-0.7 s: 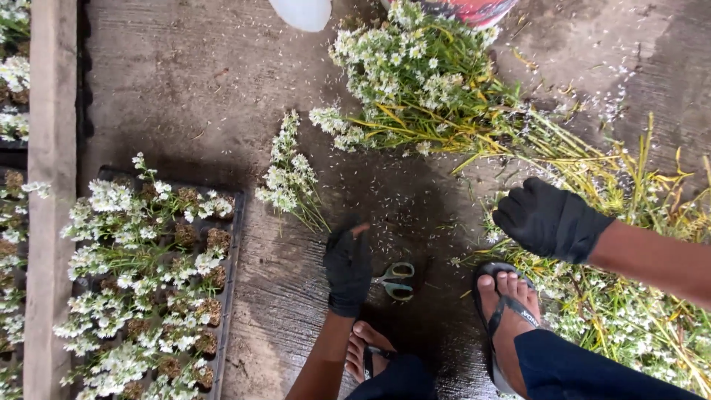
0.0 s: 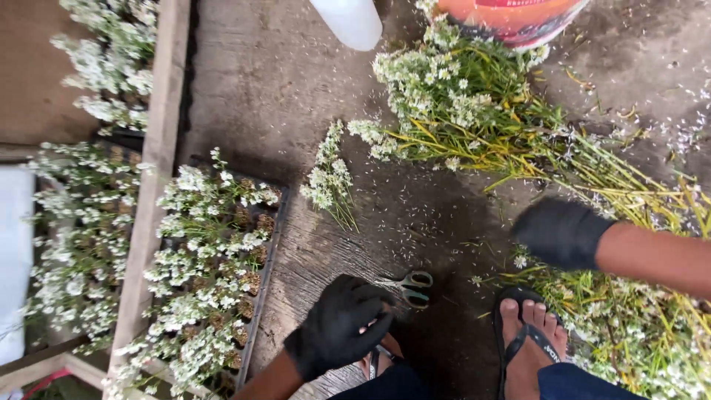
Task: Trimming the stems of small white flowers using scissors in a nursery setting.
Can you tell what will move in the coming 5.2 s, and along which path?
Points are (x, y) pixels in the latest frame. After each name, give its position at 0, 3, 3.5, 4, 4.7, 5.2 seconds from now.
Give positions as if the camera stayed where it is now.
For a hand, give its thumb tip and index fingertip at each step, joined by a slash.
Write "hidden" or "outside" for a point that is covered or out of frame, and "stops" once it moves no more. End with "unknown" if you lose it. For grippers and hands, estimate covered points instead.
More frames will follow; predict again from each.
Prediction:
long stem of small white flowers: hidden (472, 57) (458, 31) outside outside (468, 75)
right hand: (515, 248)/(520, 242) (501, 254)/(503, 241) (582, 92)/(586, 77) (601, 61)/(602, 52) (618, 93)/(624, 76) (578, 139)/(576, 127)

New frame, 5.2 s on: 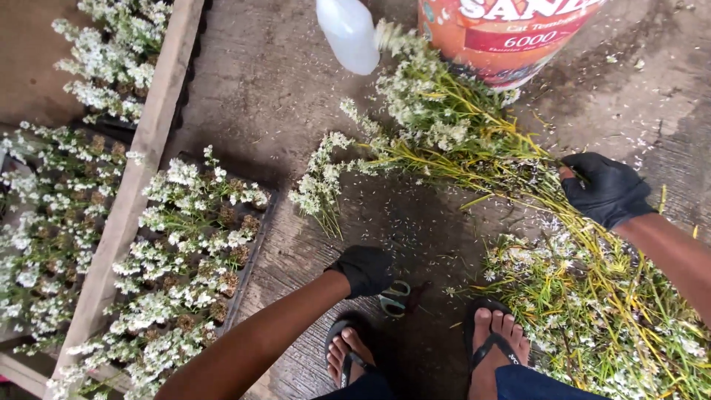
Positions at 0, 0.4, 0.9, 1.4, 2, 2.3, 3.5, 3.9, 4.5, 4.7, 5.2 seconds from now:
long stem of small white flowers: (472, 108) (472, 114) (472, 115) (469, 102) (466, 88) (458, 88) (435, 90) (434, 90) (430, 102) (426, 107) (422, 113)
left hand: (395, 278)/(381, 273) (398, 294)/(385, 282) (400, 295)/(386, 285) (403, 292)/(392, 279) (413, 257)/(411, 246) (410, 258)/(408, 246) stops
right hand: (566, 172)/(565, 162) (555, 172)/(556, 165) (551, 176)/(555, 165) (557, 173)/(555, 169) (551, 175)/(548, 166) (545, 174)/(542, 167) (534, 172)/(532, 160) (530, 172)/(529, 170) (533, 184)/(531, 176) stops

